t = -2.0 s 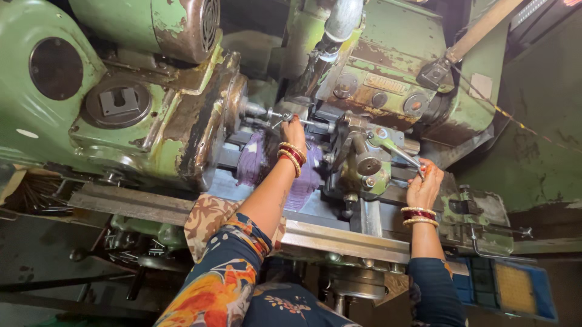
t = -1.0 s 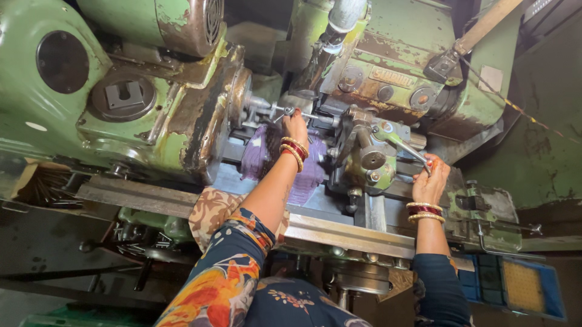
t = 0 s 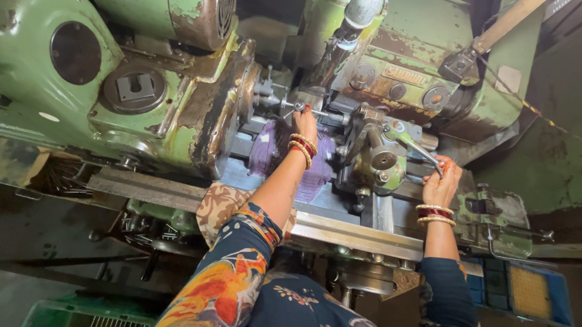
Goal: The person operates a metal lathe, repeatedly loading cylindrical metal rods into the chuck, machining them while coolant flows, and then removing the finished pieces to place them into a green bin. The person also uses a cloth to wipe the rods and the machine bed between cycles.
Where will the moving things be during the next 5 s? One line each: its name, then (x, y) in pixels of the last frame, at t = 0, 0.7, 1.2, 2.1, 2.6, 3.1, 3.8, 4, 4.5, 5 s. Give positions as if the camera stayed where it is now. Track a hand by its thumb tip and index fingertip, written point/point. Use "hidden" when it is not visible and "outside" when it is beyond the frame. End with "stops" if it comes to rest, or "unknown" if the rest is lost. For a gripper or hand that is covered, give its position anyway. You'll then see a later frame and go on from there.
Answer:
steel rod: (318, 113) (306, 118) (308, 126) (306, 122) (235, 164) (38, 277) outside outside outside outside
metal drive dog clamp: (284, 104) hidden hidden hidden hidden (65, 244) (153, 283) (150, 294) (202, 243) (234, 249)
metal drive dog clamp: (296, 108) (287, 102) (285, 106) (281, 102) (279, 102) (279, 102) hidden hidden hidden hidden
left hand: (307, 107)/(309, 109) (292, 99)/(294, 102) (289, 100)/(293, 103) (284, 98)/(289, 100) (325, 145)/(320, 128) (82, 237)/(83, 234) (163, 281)/(156, 264) (156, 305)/(163, 289) (182, 283)/(178, 282) outside
right hand: (442, 165)/(436, 159) (431, 171)/(434, 166) (441, 164)/(438, 162) (484, 202)/(493, 180) (431, 266)/(438, 262) (304, 268)/(303, 262) (176, 265)/(175, 275) (174, 292)/(177, 301) (233, 235)/(233, 234) (262, 238)/(268, 238)

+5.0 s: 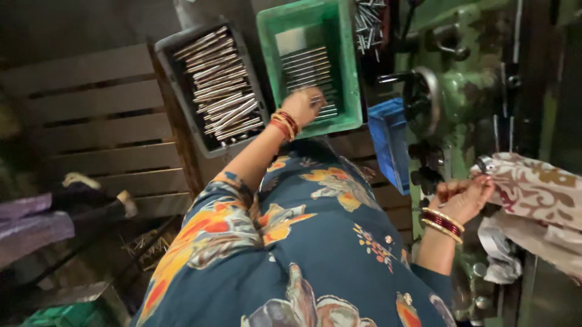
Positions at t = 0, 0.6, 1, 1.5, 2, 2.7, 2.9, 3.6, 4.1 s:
steel rod: (316, 101) (325, 128) (325, 128) hidden hidden hidden hidden hidden hidden
steel rod: hidden (231, 111) (247, 58) (438, 111) (480, 142) (524, 200) (494, 222) (495, 125) (541, 151)
metal drive dog clamp: (485, 165) (468, 169) (487, 170) (469, 101) (551, 123) (506, 182) (474, 197) (501, 127) (548, 151)
left hand: (317, 102)/(319, 97) (240, 115)/(227, 107) (245, 53)/(244, 53) (455, 109)/(488, 84) (544, 136)/(563, 124) (538, 214)/(542, 203) (509, 230)/(512, 222) (522, 135)/(497, 123) (571, 159)/(546, 147)
right hand: (485, 176)/(484, 179) (472, 180)/(465, 181) (489, 185)/(479, 184) (469, 117)/(447, 119) (540, 145)/(531, 142) (501, 172)/(469, 176) (474, 178)/(446, 180) (489, 204)/(471, 202) (507, 227)/(493, 223)

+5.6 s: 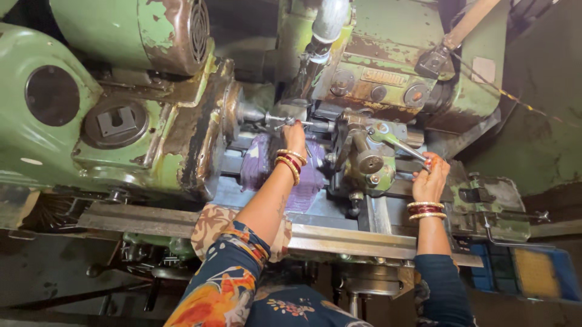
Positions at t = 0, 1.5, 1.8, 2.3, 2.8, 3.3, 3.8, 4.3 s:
steel rod: (307, 124) (307, 124) (307, 124) (307, 124) (307, 124) (307, 124) (294, 131) (289, 142)
steel rod: (290, 122) (279, 118) (286, 129) (287, 126) (287, 126) (282, 117) (274, 119) (287, 129)
metal drive dog clamp: (286, 123) (277, 118) (277, 120) (278, 117) (278, 116) (278, 115) (271, 118) (267, 119)
left hand: (298, 120)/(300, 123) (289, 116)/(292, 119) (287, 117)/(290, 120) (288, 115)/(290, 118) (287, 115)/(289, 118) (289, 113)/(292, 119) (278, 114)/(283, 119) (274, 115)/(279, 118)
right hand: (429, 170)/(424, 153) (428, 162)/(421, 155) (427, 165)/(422, 157) (427, 163)/(421, 157) (427, 159)/(421, 156) (429, 159)/(423, 156) (419, 171)/(420, 166) (428, 161)/(428, 155)

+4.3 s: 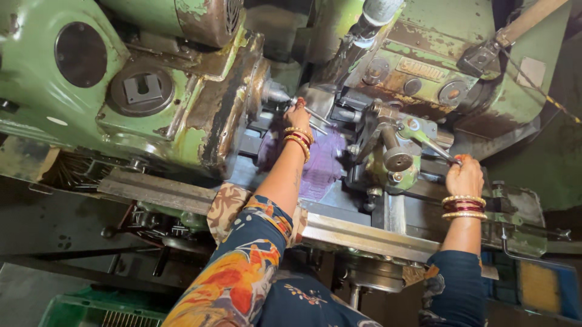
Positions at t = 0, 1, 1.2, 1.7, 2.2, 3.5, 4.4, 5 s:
tailstock lever with black knob: (434, 146) (447, 154) stops
steel rod: (315, 128) (312, 123) (316, 126) (336, 131) (138, 248) (187, 320) (190, 320) hidden
steel rod: (315, 114) (325, 106) (323, 111) stops
steel rod: hidden hidden hidden hidden hidden hidden outside (193, 289)
metal drive dog clamp: hidden hidden hidden hidden (144, 246) (214, 246) (231, 268) (189, 284)
left hand: (301, 98)/(305, 102) (309, 97)/(312, 105) (328, 130)/(315, 127) (340, 138)/(327, 116) (152, 237)/(142, 232) (189, 312)/(194, 322) outside (195, 287)/(197, 266)
right hand: (458, 165)/(459, 158) (506, 194)/(514, 173) (560, 251)/(578, 239) (446, 261)/(448, 259) (270, 258)/(268, 259) (245, 234)/(247, 232) (260, 256)/(263, 258) (219, 269)/(215, 279)

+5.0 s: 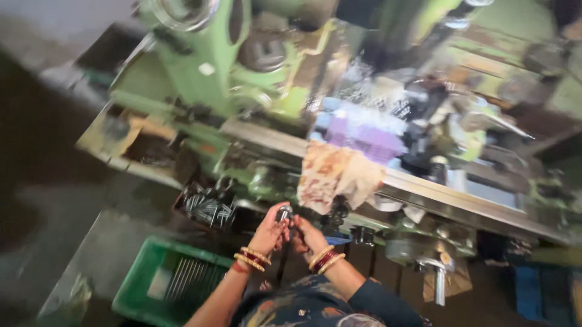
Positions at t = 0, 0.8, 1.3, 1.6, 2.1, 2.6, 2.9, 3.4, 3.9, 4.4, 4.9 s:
tailstock lever with black knob: (509, 126) (509, 126) (509, 126) (509, 126) (509, 126) (509, 126) (509, 126) (509, 126) (493, 137) stops
steel rod: (280, 225) (323, 221) (323, 217) (286, 218) (292, 215) (297, 219) (300, 221) (356, 199) (375, 102) (381, 95) (379, 95)
metal drive dog clamp: (285, 213) (324, 218) (327, 213) (288, 216) (294, 213) (300, 217) (302, 219) (359, 198) (371, 102) (378, 96) (376, 96)
left hand: (283, 222)/(284, 207) (336, 218)/(327, 215) (335, 211)/(318, 211) (302, 208)/(286, 218) (307, 207)/(291, 216) (313, 212)/(296, 218) (315, 215)/(299, 221) (380, 193)/(357, 191) (384, 99)/(386, 106) (388, 94)/(387, 98) (387, 91)/(385, 97)
right hand: (299, 216)/(294, 224) (331, 217)/(331, 238) (343, 222)/(338, 231) (352, 233)/(346, 238) (340, 233)/(336, 239) (338, 237)/(334, 243) (337, 240)/(334, 245) (425, 202)/(422, 200) (526, 154)/(525, 143) (514, 159)/(514, 145) (514, 159)/(514, 143)

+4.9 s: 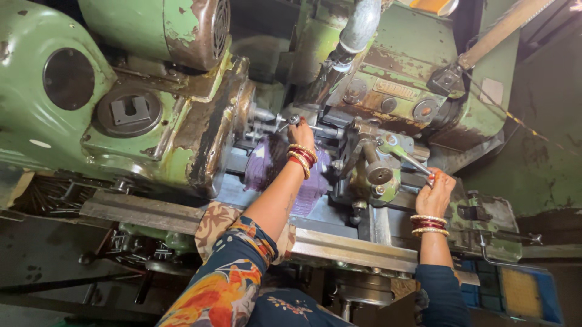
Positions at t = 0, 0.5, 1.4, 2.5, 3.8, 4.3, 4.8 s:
steel rod: (316, 127) (316, 127) (316, 127) (308, 132) (301, 138) stops
metal drive dog clamp: (292, 121) (291, 120) (287, 121) (287, 117) (277, 118) stops
left hand: (301, 116)/(303, 120) (300, 116)/(302, 120) (297, 116)/(298, 118) (296, 115)/(297, 121) (282, 114)/(286, 118) (280, 115)/(283, 113) (286, 118)/(289, 121)
right hand: (432, 187)/(431, 171) (431, 187)/(430, 170) (432, 183)/(429, 169) (431, 178)/(430, 174) (425, 186)/(425, 179) (425, 186)/(425, 179) (444, 195)/(447, 177)

